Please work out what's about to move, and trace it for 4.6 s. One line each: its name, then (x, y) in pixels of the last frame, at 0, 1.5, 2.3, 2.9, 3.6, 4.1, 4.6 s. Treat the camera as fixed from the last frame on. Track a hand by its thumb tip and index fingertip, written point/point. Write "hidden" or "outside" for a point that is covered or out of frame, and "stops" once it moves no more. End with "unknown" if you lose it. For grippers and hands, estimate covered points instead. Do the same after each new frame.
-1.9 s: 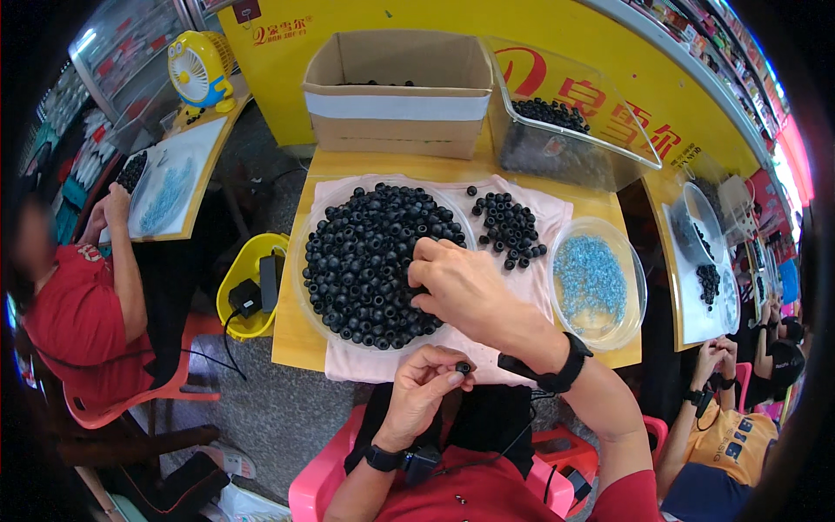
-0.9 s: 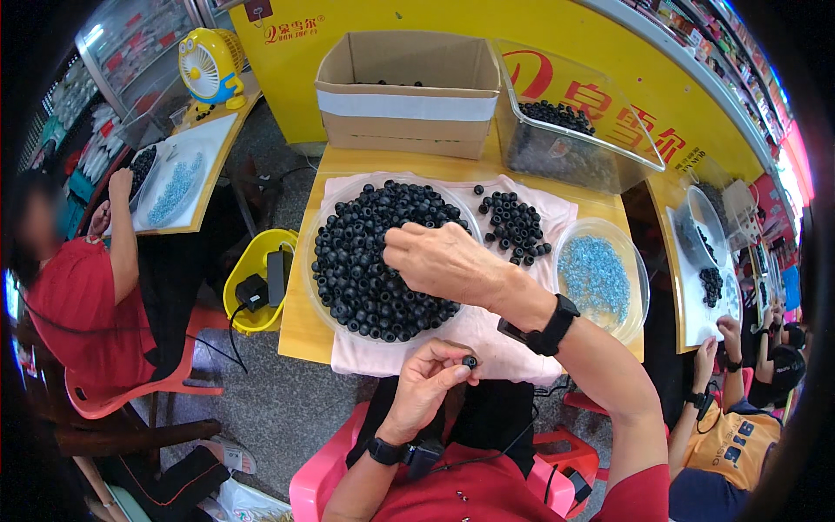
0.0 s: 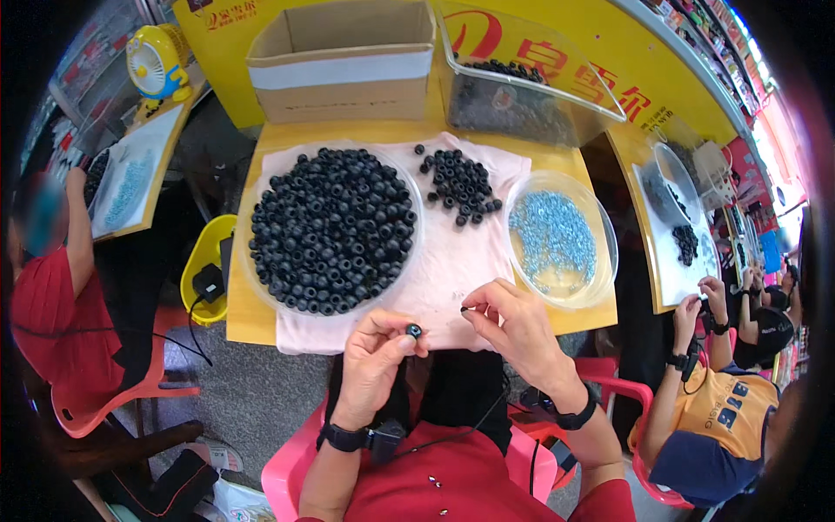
large black bead: (414, 331) (440, 341) (442, 344) (444, 344) (447, 343) (451, 317) hidden
small black plug: (465, 309) (457, 333) (453, 336) (451, 335) hidden hidden hidden
left hand: (407, 337)/(408, 324) (436, 352)/(430, 334) (437, 356)/(433, 341) (441, 354)/(435, 346) (436, 357)/(436, 341) (427, 330)/(430, 315) (359, 279)/(351, 259)
right hand: (470, 312)/(472, 303) (467, 338)/(466, 328) (466, 343)/(465, 332) (460, 344)/(459, 334) (457, 357)/(459, 337) (466, 321)/(476, 308) (545, 72)/(559, 81)

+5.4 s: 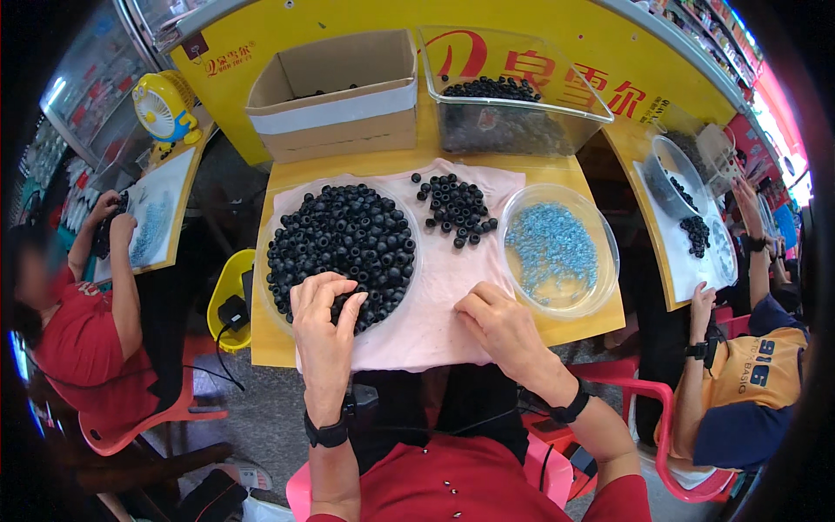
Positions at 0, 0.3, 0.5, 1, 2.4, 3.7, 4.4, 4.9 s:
large black bead: hidden (371, 301) (399, 331) (429, 355) (428, 351) (425, 349) (420, 360) (419, 364)
tiny clear blue ring: (454, 323) (452, 327) (451, 330) (454, 359) (425, 350) (424, 347) (419, 359) (419, 362)
small black plug: hidden hidden hidden hidden hidden (438, 294) (450, 314) (450, 314)
left hand: (358, 299)/(348, 288) (365, 308)/(363, 297) (387, 337)/(389, 317) (420, 364)/(425, 343) (418, 356)/(423, 344) (415, 355)/(418, 342) (413, 367)/(413, 353) (413, 369)/(415, 356)
right hand: (465, 315)/(463, 306) (463, 321)/(464, 311) (458, 340)/(457, 328) (462, 368)/(463, 353) (366, 235)/(365, 226) (446, 299)/(449, 290) (456, 301)/(457, 290) (454, 299)/(455, 293)

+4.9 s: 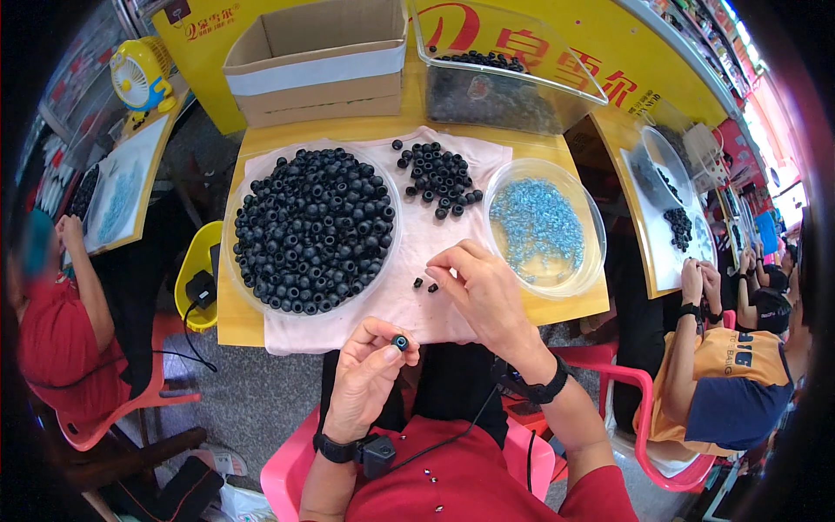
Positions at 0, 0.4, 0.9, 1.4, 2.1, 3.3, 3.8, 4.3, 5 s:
large black bead: (399, 343) (398, 339) (408, 340) (413, 347) (428, 350) hidden hidden hidden hidden
small black plug: (417, 283) (417, 284) (418, 332) (418, 343) hidden hidden hidden hidden hidden
small black plug: (433, 287) (433, 287) (433, 287) (433, 287) (433, 287) (433, 287) (430, 290) (431, 290) (434, 337)
large black bead: hidden hidden hidden hidden hidden hidden hidden (371, 321) (402, 341)
left hand: (393, 349)/(394, 335) (391, 346)/(394, 329) (402, 353)/(399, 335) (398, 357)/(405, 343) (414, 354)/(420, 341) (338, 288)/(334, 275) (347, 273)/(338, 258) (373, 338)/(362, 314) (392, 349)/(399, 327)
right hand: (436, 274)/(437, 268) (426, 290)/(431, 284) (430, 337)/(429, 323) (429, 353)/(428, 337) (438, 357)/(447, 347) (442, 270)/(451, 264) (439, 296)/(442, 286) (435, 298)/(439, 293) (442, 343)/(445, 328)

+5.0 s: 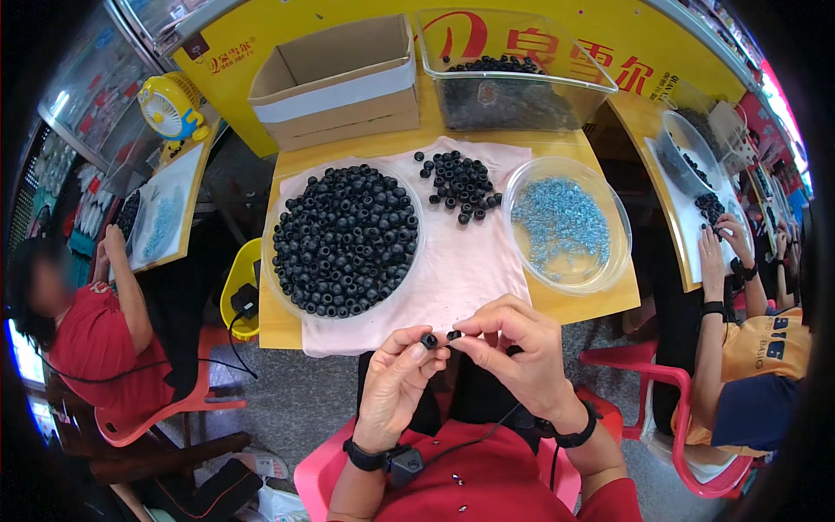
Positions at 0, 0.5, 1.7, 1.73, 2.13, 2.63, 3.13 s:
small black plug: (454, 335) (467, 317) (477, 291) stops
large black bead: (428, 341) (433, 340) (449, 342) (449, 342) (446, 343) (461, 345) (456, 349)
tiny clear blue ring: hidden hidden (567, 261) (567, 261) (572, 260) (470, 344) hidden
left hand: (417, 348)/(425, 328) (424, 348)/(431, 329) (440, 347)/(444, 333) (441, 347)/(445, 334) (437, 350)/(440, 334) (450, 354)/(456, 334) (445, 356)/(454, 340)
right hand: (464, 341)/(466, 326) (473, 328)/(478, 314) (572, 271)/(578, 268) (572, 271)/(578, 268) (579, 266)/(582, 258) (487, 355)/(487, 342) (473, 359)/(466, 340)

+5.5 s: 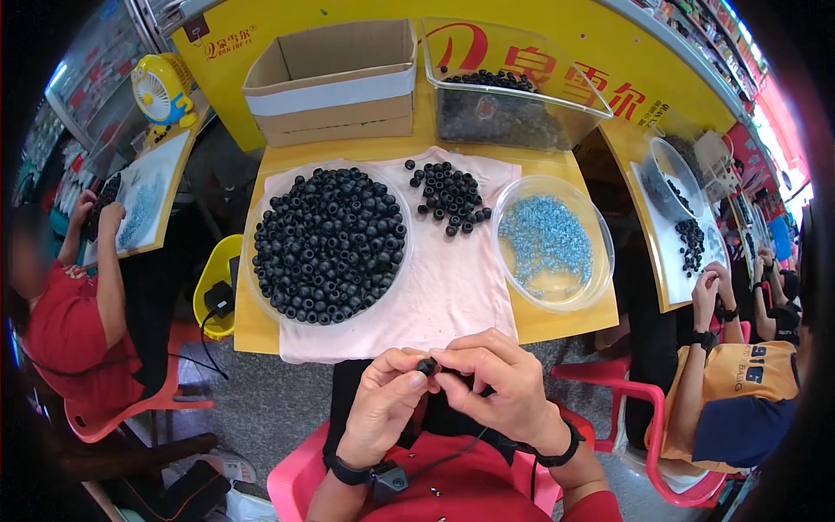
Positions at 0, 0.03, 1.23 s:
large black bead: (425, 367) (425, 364) (377, 361)
left hand: (420, 378)/(419, 363) (419, 376)/(418, 362) (368, 372)/(365, 356)
right hand: (443, 378)/(442, 352) (443, 378)/(442, 353) (432, 371)/(394, 290)

